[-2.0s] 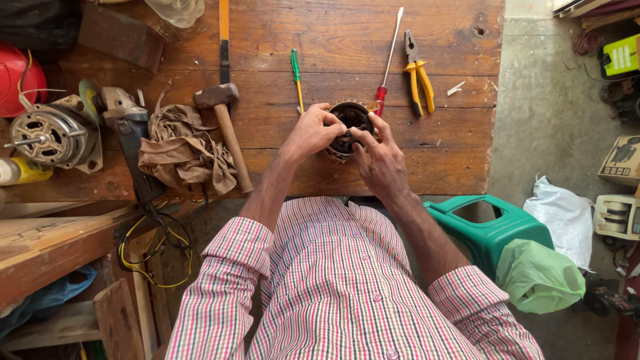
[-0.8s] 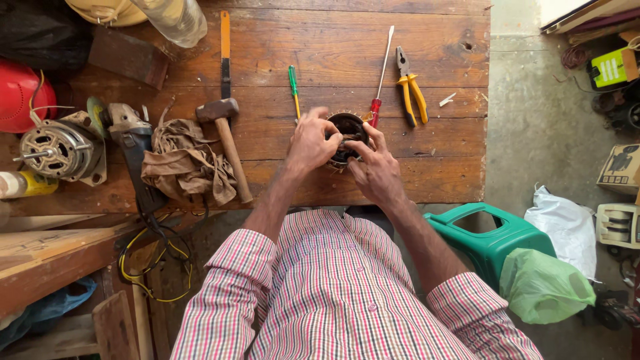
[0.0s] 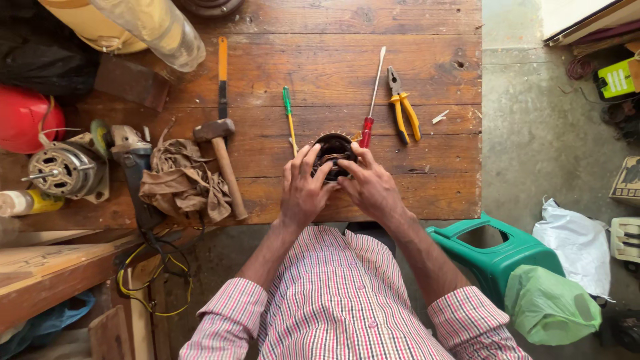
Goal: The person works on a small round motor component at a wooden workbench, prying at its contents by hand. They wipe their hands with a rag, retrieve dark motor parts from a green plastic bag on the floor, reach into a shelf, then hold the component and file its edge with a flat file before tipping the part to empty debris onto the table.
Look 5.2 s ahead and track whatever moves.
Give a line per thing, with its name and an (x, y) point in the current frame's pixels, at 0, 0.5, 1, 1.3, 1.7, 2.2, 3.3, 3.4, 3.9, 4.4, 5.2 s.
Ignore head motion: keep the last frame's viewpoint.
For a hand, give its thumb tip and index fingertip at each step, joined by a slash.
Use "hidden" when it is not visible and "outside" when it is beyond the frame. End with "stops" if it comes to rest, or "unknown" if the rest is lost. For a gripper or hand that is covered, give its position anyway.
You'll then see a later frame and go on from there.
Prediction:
left hand: (337, 187)/(328, 161) (331, 170)/(326, 152) (331, 169)/(327, 154) (334, 171)/(330, 155) (338, 172)/(332, 160) (346, 188)/(333, 161) (337, 154)/(336, 148) (333, 155)/(331, 151) (335, 157)/(332, 154) (240, 125)/(235, 124) (237, 103)/(219, 97)
right hand: (340, 180)/(341, 161) (343, 184)/(340, 158) (352, 186)/(343, 153) (349, 187)/(341, 153) (345, 191)/(338, 159) (343, 184)/(341, 161) (339, 168)/(342, 151) (335, 163)/(338, 154) (338, 157)/(342, 157) (398, 219)/(394, 225) (397, 297)/(399, 293)

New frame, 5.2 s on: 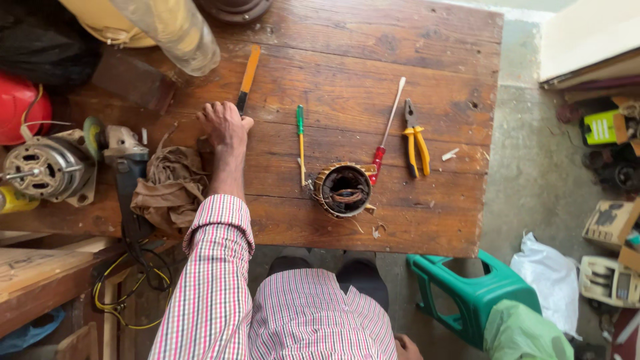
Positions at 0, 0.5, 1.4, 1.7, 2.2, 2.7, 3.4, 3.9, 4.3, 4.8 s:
orange and black hacksaw blade: (244, 92) (267, 39) (372, 182) (359, 180) (350, 172) (347, 173) (346, 173) (388, 177) (391, 179) (392, 185)
left hand: (246, 111)/(228, 103) (271, 58)/(259, 59) (349, 196)/(343, 182) (345, 188)/(344, 182) (342, 187)/(341, 181) (341, 191)/(341, 184) (341, 194)/(343, 192) (344, 196)/(345, 191) (350, 198)/(348, 193) (349, 179)/(347, 187)
right hand: (386, 325)/(387, 319) (382, 339)/(383, 332) (373, 240)/(368, 228) (362, 232)/(362, 224) (355, 219)/(357, 215) (352, 221)/(353, 218) (354, 228)/(355, 223) (377, 235)/(373, 222) (380, 241)/(374, 226) (385, 242)/(375, 230)

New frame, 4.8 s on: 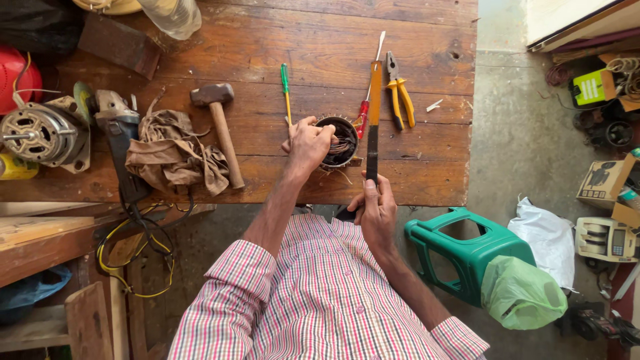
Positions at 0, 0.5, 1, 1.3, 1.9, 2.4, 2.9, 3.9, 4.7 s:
orange and black hacksaw blade: (374, 126) (354, 128) (365, 130) (360, 143) (357, 144) (340, 144) (338, 143) (357, 152) (360, 154)
left hand: (334, 128)/(334, 139) (337, 144)/(339, 136) (331, 144)/(332, 137) (327, 140)/(324, 138) (331, 138)/(331, 138) (328, 138)/(327, 136) (328, 140)/(327, 137) (342, 156)/(339, 150) (343, 163)/(332, 143)
right hand: (371, 181)/(362, 174) (368, 182)/(358, 177) (374, 186)/(367, 174) (368, 189)/(361, 182) (352, 182)/(349, 182) (340, 177)/(342, 179) (340, 176)/(343, 178) (352, 186)/(351, 193) (357, 174)/(354, 176)

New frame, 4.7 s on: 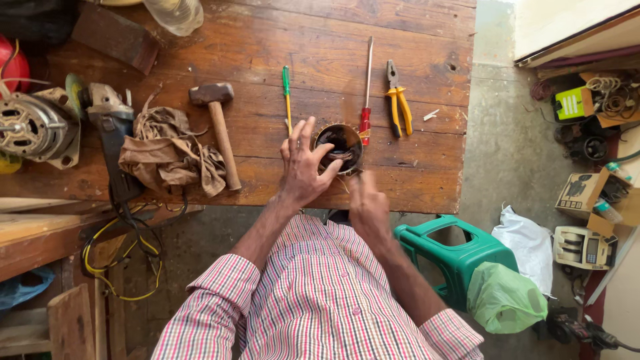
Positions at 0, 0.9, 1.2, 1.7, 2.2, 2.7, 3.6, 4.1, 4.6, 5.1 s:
orange and black hacksaw blade: (359, 160) (386, 163) (379, 159) (378, 162) (414, 160) (389, 161) (359, 194) (360, 183) (363, 183) (362, 176)
left hand: (341, 168)/(330, 148) (342, 157)/(334, 147) (349, 158)/(340, 149) (347, 144)/(334, 147) (328, 140)/(324, 138) (334, 147)/(331, 135) (341, 139)/(342, 133) (335, 145)/(331, 131) (334, 153)/(331, 146) (335, 149)/(333, 144)
right hand: (356, 179)/(352, 182) (375, 192)/(365, 193) (369, 193)/(362, 195) (368, 195)/(362, 196) (411, 192)/(407, 196) (401, 192)/(394, 173) (358, 212)/(362, 184) (358, 194)/(357, 186) (361, 187)/(354, 187) (355, 173)/(346, 177)

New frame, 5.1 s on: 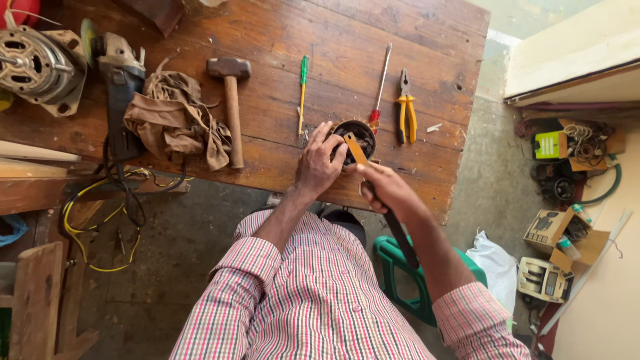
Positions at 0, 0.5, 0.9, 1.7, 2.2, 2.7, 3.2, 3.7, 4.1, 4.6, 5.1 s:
round motor stator with burnt windings: (353, 144) (353, 145) (362, 153) (365, 158) (365, 158) (345, 154) (338, 151) (342, 148) (344, 148) (343, 149) (349, 155)
orange and black hacksaw blade: (367, 175) (372, 176) (382, 180) (397, 191) (409, 203) (422, 226) (403, 198) (397, 154) (367, 157) (368, 161) (411, 134)
left hand: (343, 145)/(342, 140) (355, 172)/(342, 145) (364, 179)/(353, 150) (367, 164)/(369, 156) (365, 146)/(358, 146) (348, 150)/(337, 153) (334, 150)/(330, 149) (338, 151)/(333, 150) (334, 152)/(331, 150) (333, 152)/(332, 152) (338, 150)/(338, 152)
right hand: (361, 170)/(351, 174) (362, 174)/(360, 184) (375, 186)/(377, 201) (387, 209)/(372, 214) (382, 208)/(366, 210) (386, 224)/(368, 227) (377, 204)/(356, 212) (357, 169)/(363, 144) (344, 170)/(353, 146) (348, 176)/(356, 150) (376, 167)/(392, 142)

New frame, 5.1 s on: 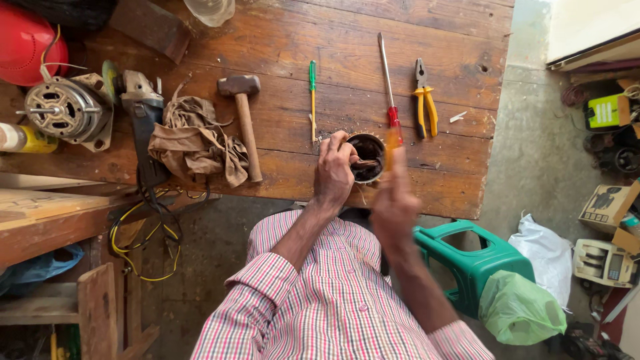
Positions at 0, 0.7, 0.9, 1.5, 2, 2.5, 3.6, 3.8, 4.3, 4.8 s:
round motor stator with burnt windings: (364, 158) (363, 158) (363, 158) (354, 155) (354, 149) (354, 149) (354, 149) (354, 149) (360, 147) (298, 162)
orange and black hacksaw blade: (392, 172) (407, 207) (411, 206) (440, 225) (444, 200) (440, 166) stops
crumpled brown rag: (196, 142) (196, 142) (196, 142) (196, 142) (188, 135) (144, 201) (465, 234) (427, 262) (390, 340) (397, 322)
left hand: (352, 153)/(352, 155) (362, 153)/(357, 153) (366, 149)/(360, 150) (354, 147)/(344, 156) (217, 139)/(183, 139) (113, 203)/(103, 184) (390, 217)/(388, 202) (370, 188)/(374, 120) (358, 173)/(362, 116) (318, 183)/(290, 137)
right hand: (389, 172)/(403, 145) (399, 198)/(419, 173) (403, 196)/(423, 174) (438, 216)/(452, 202) (431, 194)/(458, 169) (408, 161)/(424, 133) (473, 229)/(480, 223) (445, 267)/(450, 264) (401, 319)/(396, 331) (405, 321)/(399, 334)

